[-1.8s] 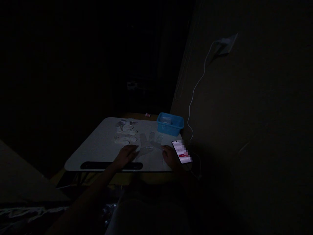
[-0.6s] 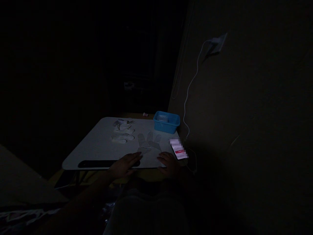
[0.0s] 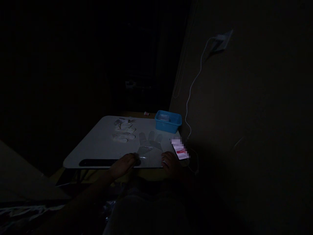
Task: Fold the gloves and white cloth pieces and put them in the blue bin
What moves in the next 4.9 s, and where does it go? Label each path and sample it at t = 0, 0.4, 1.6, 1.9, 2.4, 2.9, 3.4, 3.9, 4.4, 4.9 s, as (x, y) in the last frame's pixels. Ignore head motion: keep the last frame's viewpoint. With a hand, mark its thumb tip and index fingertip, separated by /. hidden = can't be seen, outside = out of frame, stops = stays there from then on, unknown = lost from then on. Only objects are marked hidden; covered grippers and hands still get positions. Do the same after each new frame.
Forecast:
left hand: (135, 163)/(137, 161) (134, 161)/(137, 160) (138, 162)/(141, 161) (135, 158)/(139, 156) (137, 149)/(138, 149) (134, 148)/(135, 148) (134, 157)/(132, 146) (132, 159)/(133, 147) (134, 160)/(134, 148) (137, 155)/(140, 144)
right hand: (162, 163)/(160, 163) (164, 161)/(161, 164) (160, 166)/(158, 165) (160, 160)/(158, 160) (159, 150)/(157, 152) (156, 148)/(155, 156) (156, 148)/(155, 154) (155, 148)/(154, 152) (155, 148)/(154, 153) (160, 145)/(158, 150)

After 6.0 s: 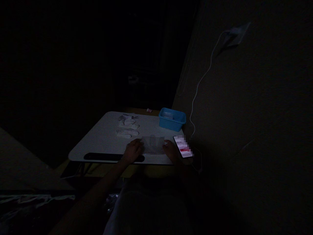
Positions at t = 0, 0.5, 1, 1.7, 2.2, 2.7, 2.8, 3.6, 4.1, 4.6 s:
left hand: (142, 147)/(143, 144) (148, 151)/(146, 142) (147, 152)/(145, 142) (148, 151)/(146, 142) (145, 147)/(141, 141) (156, 148)/(155, 141) (155, 148)/(153, 141) (145, 145)/(143, 138) stops
right hand: (164, 145)/(163, 141) (169, 144)/(167, 140) (148, 153)/(150, 145) (155, 146)/(157, 139) (157, 145)/(159, 139) (158, 145)/(159, 139) (158, 145)/(159, 139) (150, 144)/(151, 135) (153, 145)/(154, 139) (158, 144)/(159, 138)

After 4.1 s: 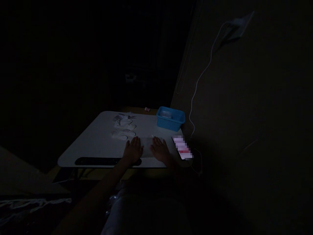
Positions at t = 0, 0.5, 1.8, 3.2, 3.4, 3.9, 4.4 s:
left hand: (142, 146)/(139, 139) (142, 146)/(139, 139) (148, 146)/(146, 139) (144, 146)/(142, 139) (144, 146)/(142, 138) (141, 143)/(140, 138) (156, 147)/(157, 143)
right hand: (150, 146)/(152, 139) (156, 145)/(157, 139) (156, 144)/(158, 138) (153, 147)/(154, 139) (157, 145)/(159, 139) stops

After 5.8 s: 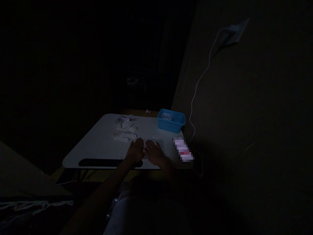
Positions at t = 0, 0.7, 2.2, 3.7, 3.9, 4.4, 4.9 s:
clear plastic glove: (151, 149) (151, 149) (153, 148) (158, 139) (157, 141) (153, 148) (153, 153)
left hand: (143, 150)/(143, 141) (144, 148)/(141, 141) (144, 158)/(150, 150) (151, 137)/(152, 141) (148, 141)/(149, 143) (147, 146)/(149, 149) (147, 150)/(148, 151)
right hand: (143, 150)/(144, 143) (158, 147)/(159, 141) (159, 147)/(159, 141) (176, 135)/(165, 138) (171, 137)/(163, 142) (163, 142)/(160, 145) (161, 141)/(160, 145)

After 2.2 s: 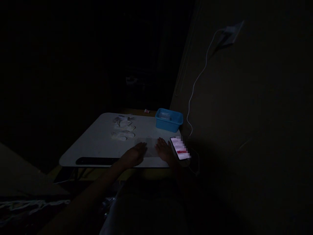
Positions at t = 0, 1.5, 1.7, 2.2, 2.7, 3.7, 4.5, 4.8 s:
clear plastic glove: (151, 148) (156, 138) (154, 141) (150, 147) (151, 152) (149, 148) (146, 147) (149, 148)
left hand: (141, 157)/(148, 149) (148, 136)/(149, 140) (146, 140)/(147, 142) (144, 145)/(146, 148) (144, 149)/(146, 150) (143, 146)/(142, 146) (142, 151)/(142, 143) (144, 150)/(141, 142)
right hand: (156, 146)/(156, 140) (173, 135)/(162, 138) (168, 136)/(160, 142) (160, 141)/(157, 144) (158, 140)/(157, 144) (158, 144)/(158, 146) (141, 155)/(143, 147) (156, 152)/(158, 145)

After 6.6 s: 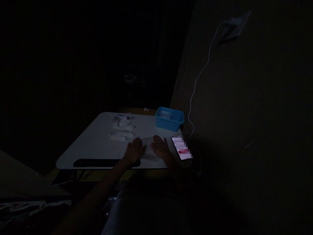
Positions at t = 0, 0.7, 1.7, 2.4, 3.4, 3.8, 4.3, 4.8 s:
clear plastic glove: (148, 148) (148, 149) (149, 148) (149, 148) (150, 146) (153, 142) stops
right hand: (151, 143)/(153, 137) (154, 143)/(153, 138) (156, 140)/(157, 135) (154, 147)/(155, 141) (162, 143)/(161, 139) (164, 142)/(163, 138) (143, 154)/(144, 145) (154, 153)/(156, 145)

